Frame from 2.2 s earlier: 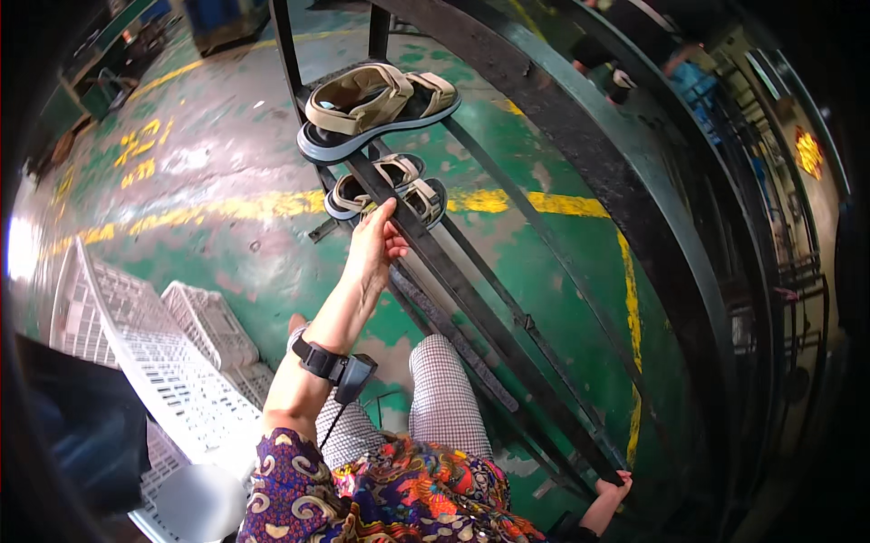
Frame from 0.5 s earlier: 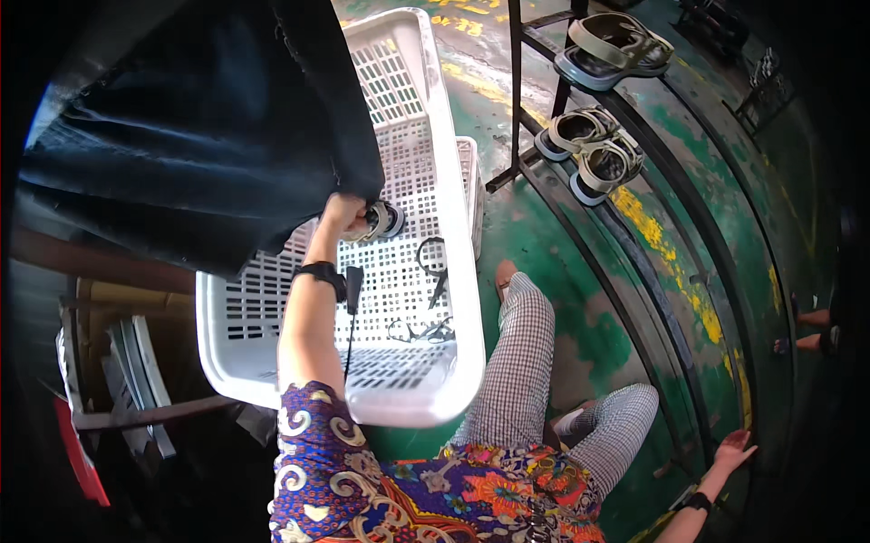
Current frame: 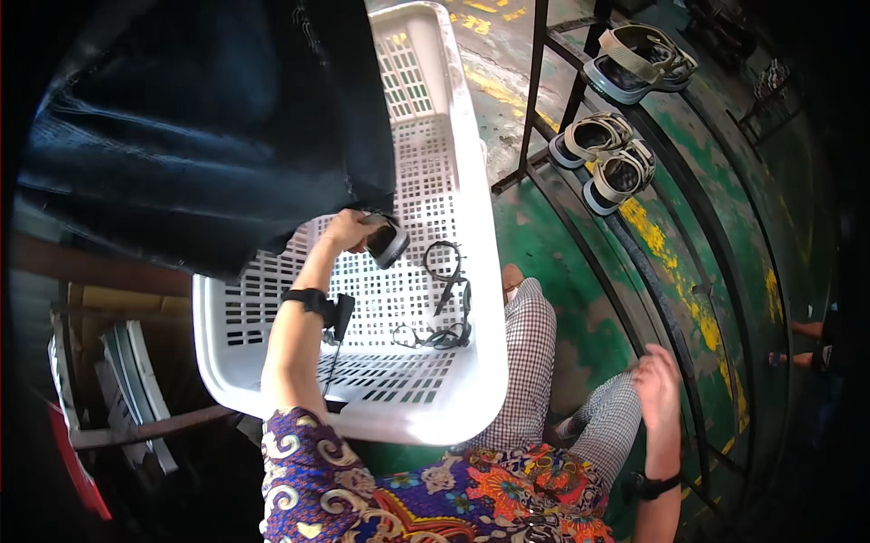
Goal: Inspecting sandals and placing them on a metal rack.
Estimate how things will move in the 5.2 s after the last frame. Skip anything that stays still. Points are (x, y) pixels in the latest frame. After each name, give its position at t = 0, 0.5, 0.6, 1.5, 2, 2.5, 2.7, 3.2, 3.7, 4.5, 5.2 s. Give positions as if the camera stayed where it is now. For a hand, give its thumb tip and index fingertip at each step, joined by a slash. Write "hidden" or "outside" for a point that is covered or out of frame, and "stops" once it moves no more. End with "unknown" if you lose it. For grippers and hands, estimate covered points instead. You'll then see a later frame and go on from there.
beige strap sandal: (377, 236) (535, 400) (586, 423) (609, 430) (611, 453) (614, 441) stops
left hand: (377, 224)/(371, 234) (533, 510)/(535, 507) (561, 526)/(570, 520) (582, 371)/(582, 366) (598, 412)/(605, 405) (587, 431)/(595, 418) (607, 429)/(613, 408) (614, 437)/(624, 419) (609, 436)/(618, 417) (603, 436)/(613, 416) (597, 431)/(605, 414)
right hand: (658, 362)/(651, 350) (539, 462)/(543, 398) (567, 465)/(581, 417) (603, 465)/(614, 437) (644, 448)/(655, 421) (643, 417)/(639, 423) (635, 421)/(633, 427) (631, 424)/(635, 427) (620, 428)/(626, 424) (618, 422)/(616, 428) (604, 423)/(605, 418)

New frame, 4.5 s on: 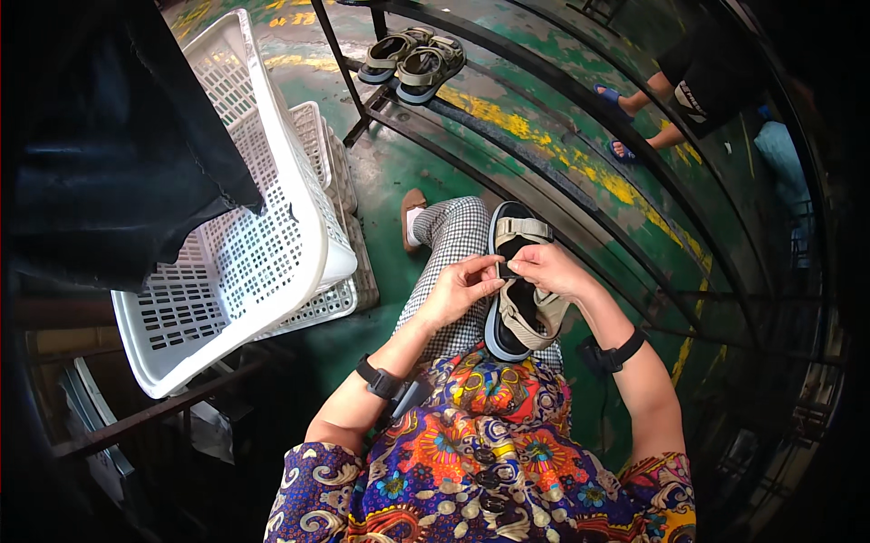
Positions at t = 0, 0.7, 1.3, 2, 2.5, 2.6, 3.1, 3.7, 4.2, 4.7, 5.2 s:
beige strap sandal: (522, 282) (518, 283) (485, 280) (504, 264) (499, 253) (500, 257) (497, 260) (526, 239) (454, 255) (432, 249) (484, 203)
left hand: (501, 285)/(503, 262) (492, 282)/(493, 265) (434, 272)/(447, 251) (427, 224)/(435, 209) (576, 290)/(589, 279) (575, 305)/(588, 294) (541, 330)/(547, 320) (483, 255)/(486, 235) (466, 288)/(482, 256) (445, 289)/(465, 262) (462, 222)/(462, 200)
right hand: (511, 265)/(514, 274) (496, 273)/(499, 271) (516, 291)/(511, 266) (507, 282)/(498, 229) (533, 218)/(498, 227) (532, 216)/(496, 233) (520, 212)/(487, 224) (468, 267)/(469, 224) (467, 316)/(473, 258) (445, 318)/(436, 259) (497, 280)/(509, 236)

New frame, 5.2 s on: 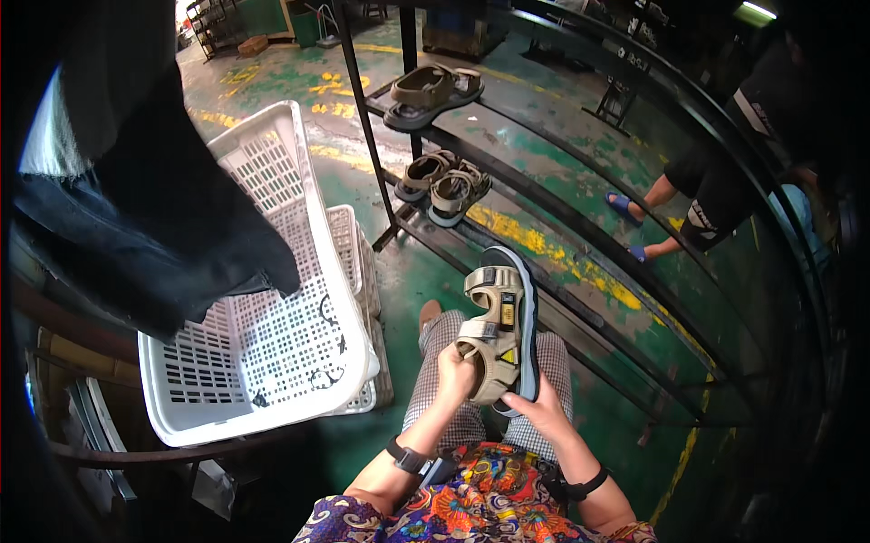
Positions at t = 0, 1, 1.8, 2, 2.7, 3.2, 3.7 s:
beige strap sandal: (500, 330) (490, 119) (523, 112) (523, 112) hidden hidden hidden
beige strap sandal: hidden (233, 285) (256, 311) (274, 330) (319, 291) (555, 378) (511, 397)
left hand: (480, 346)/(481, 326) (268, 335)/(273, 324) (268, 314)/(253, 309) (288, 341)/(279, 339) (342, 389)/(343, 367) (537, 445)/(544, 432) (457, 365)/(463, 362)
right hand: (506, 397)/(519, 359) (483, 134)/(497, 149) (512, 297)/(514, 281) (484, 334)/(479, 324) (456, 376)/(423, 341) (561, 418)/(554, 375) (528, 425)/(521, 395)

